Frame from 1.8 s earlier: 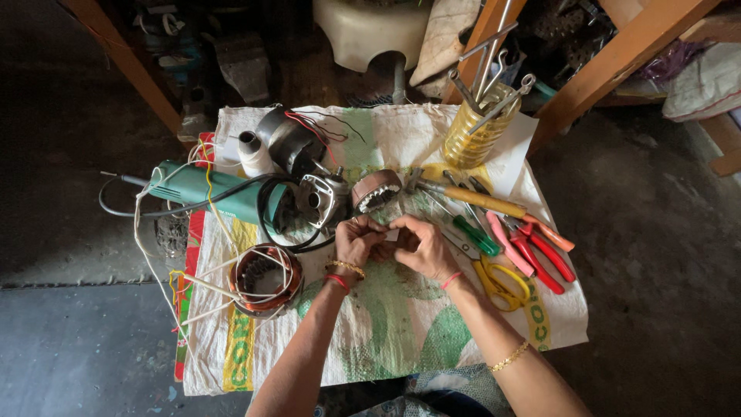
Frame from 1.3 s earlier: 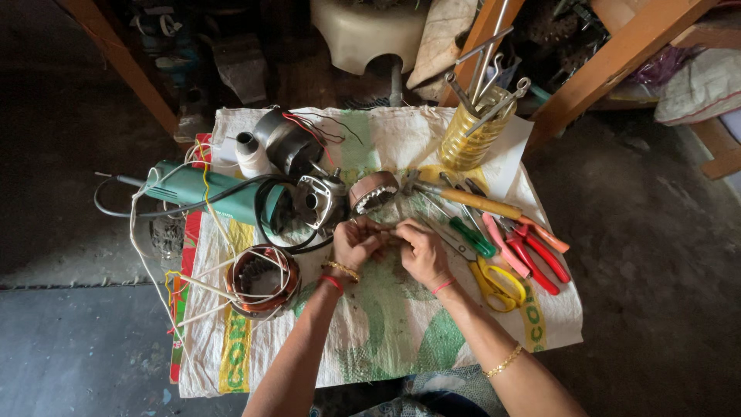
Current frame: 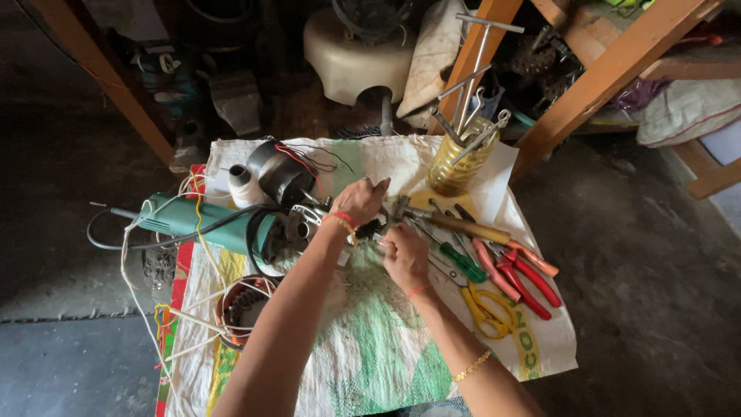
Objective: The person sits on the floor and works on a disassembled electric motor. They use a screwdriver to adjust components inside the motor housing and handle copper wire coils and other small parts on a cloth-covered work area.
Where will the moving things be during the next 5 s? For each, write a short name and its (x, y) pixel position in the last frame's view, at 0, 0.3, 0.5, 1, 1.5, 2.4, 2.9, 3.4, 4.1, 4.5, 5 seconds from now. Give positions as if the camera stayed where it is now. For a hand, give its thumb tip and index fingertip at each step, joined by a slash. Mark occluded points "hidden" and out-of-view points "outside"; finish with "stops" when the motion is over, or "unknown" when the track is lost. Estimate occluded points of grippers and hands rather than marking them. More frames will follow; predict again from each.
left hand: (388, 182)/(373, 197) (388, 184)/(376, 194) (389, 187)/(378, 189) (381, 188)/(374, 192) (374, 188)/(369, 193) stops
right hand: (389, 241)/(389, 241) (388, 242)/(389, 242) (383, 244)/(386, 244) (375, 242)/(382, 242) (371, 241)/(378, 243) (373, 242)/(375, 239) (371, 241)/(372, 237) (367, 242)/(373, 236) (371, 240)/(375, 241) (370, 237)/(372, 238) (378, 236)/(380, 236)

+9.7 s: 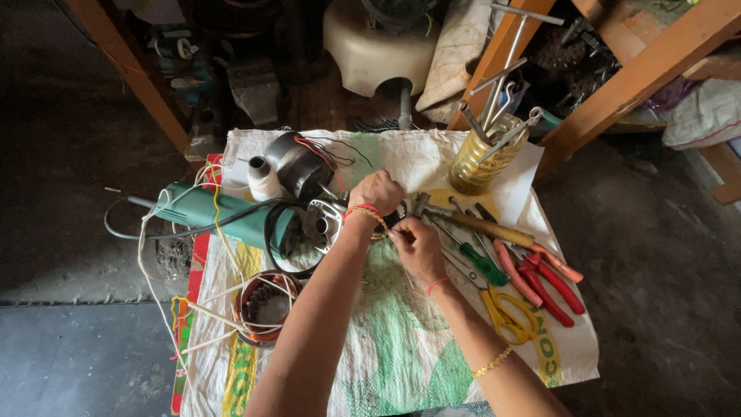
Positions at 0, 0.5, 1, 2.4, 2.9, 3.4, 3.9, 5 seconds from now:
green-handled screwdriver: (470, 251) (470, 251) (470, 251) (446, 277) (445, 274) (441, 277) (440, 279) (419, 260)
right hand: (391, 231)/(395, 233) (390, 235)/(392, 230) (397, 235)/(400, 237) (418, 266)/(414, 242) (415, 265)/(410, 239) (411, 268)/(401, 239) (410, 268)/(398, 239) (411, 249)/(404, 238)

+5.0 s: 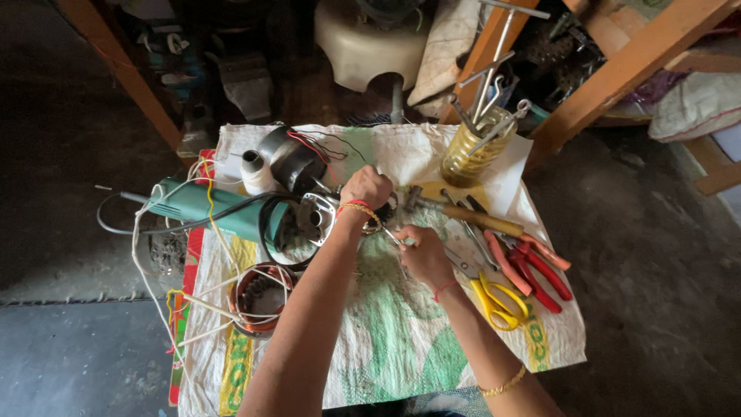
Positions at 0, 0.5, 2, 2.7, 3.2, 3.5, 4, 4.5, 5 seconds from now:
green-handled screwdriver: (411, 253) (433, 269) (452, 261) (430, 253) stops
left hand: (382, 176)/(375, 179) (378, 176)/(372, 179) (379, 175)/(374, 179) (382, 178)/(377, 179) (381, 177)/(375, 179) (383, 177)/(376, 178) (381, 177)/(375, 179) (395, 183)/(387, 186) (393, 189)/(385, 190)
right hand: (403, 242)/(396, 231) (407, 251)/(394, 235) (423, 226)/(430, 216) (389, 224)/(392, 221) (387, 230)/(391, 221) (390, 234)/(392, 228) (387, 236)/(394, 228) (395, 233)/(398, 230) (423, 235)/(426, 227)

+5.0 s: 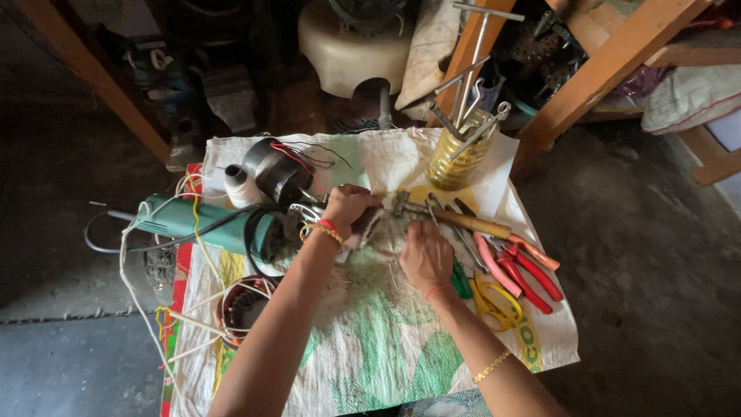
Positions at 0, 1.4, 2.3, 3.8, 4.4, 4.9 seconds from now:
small brown stator ring with white slot liners: (365, 222) (381, 217) (370, 212) stops
left hand: (380, 196)/(372, 197) (377, 185)/(367, 198) (392, 231)/(355, 180) (392, 188)/(377, 192) (364, 262)/(358, 248) (357, 267)/(353, 270)

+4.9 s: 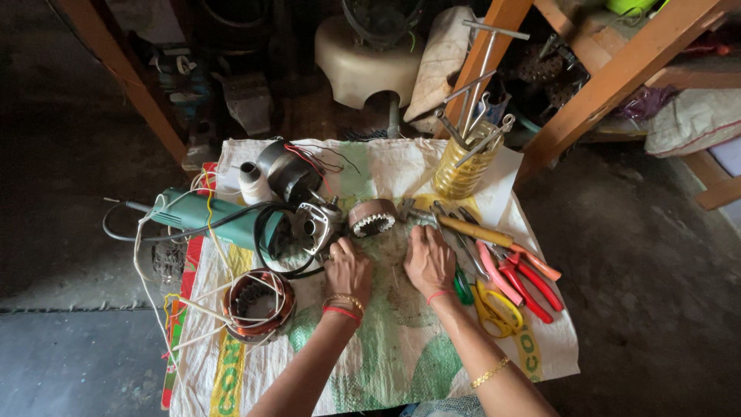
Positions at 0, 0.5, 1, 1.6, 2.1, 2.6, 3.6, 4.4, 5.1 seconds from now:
small white insulation paper piece: hidden (395, 263) (394, 245) (391, 247) stops
left hand: (359, 265)/(355, 269) (391, 264)/(390, 259) (393, 252)/(389, 252) (386, 253)/(382, 251) (386, 254)/(384, 252) (387, 260)/(385, 252) (391, 259)/(384, 256) (387, 256)/(378, 255) (390, 258)/(386, 255)
right hand: (413, 242)/(417, 237) (411, 243)/(412, 240) (403, 252)/(398, 250) (397, 248)/(396, 250) (395, 252)/(395, 251) (395, 254)/(395, 254) (400, 257)/(394, 256) (394, 256)/(390, 254) (397, 250)/(397, 252)

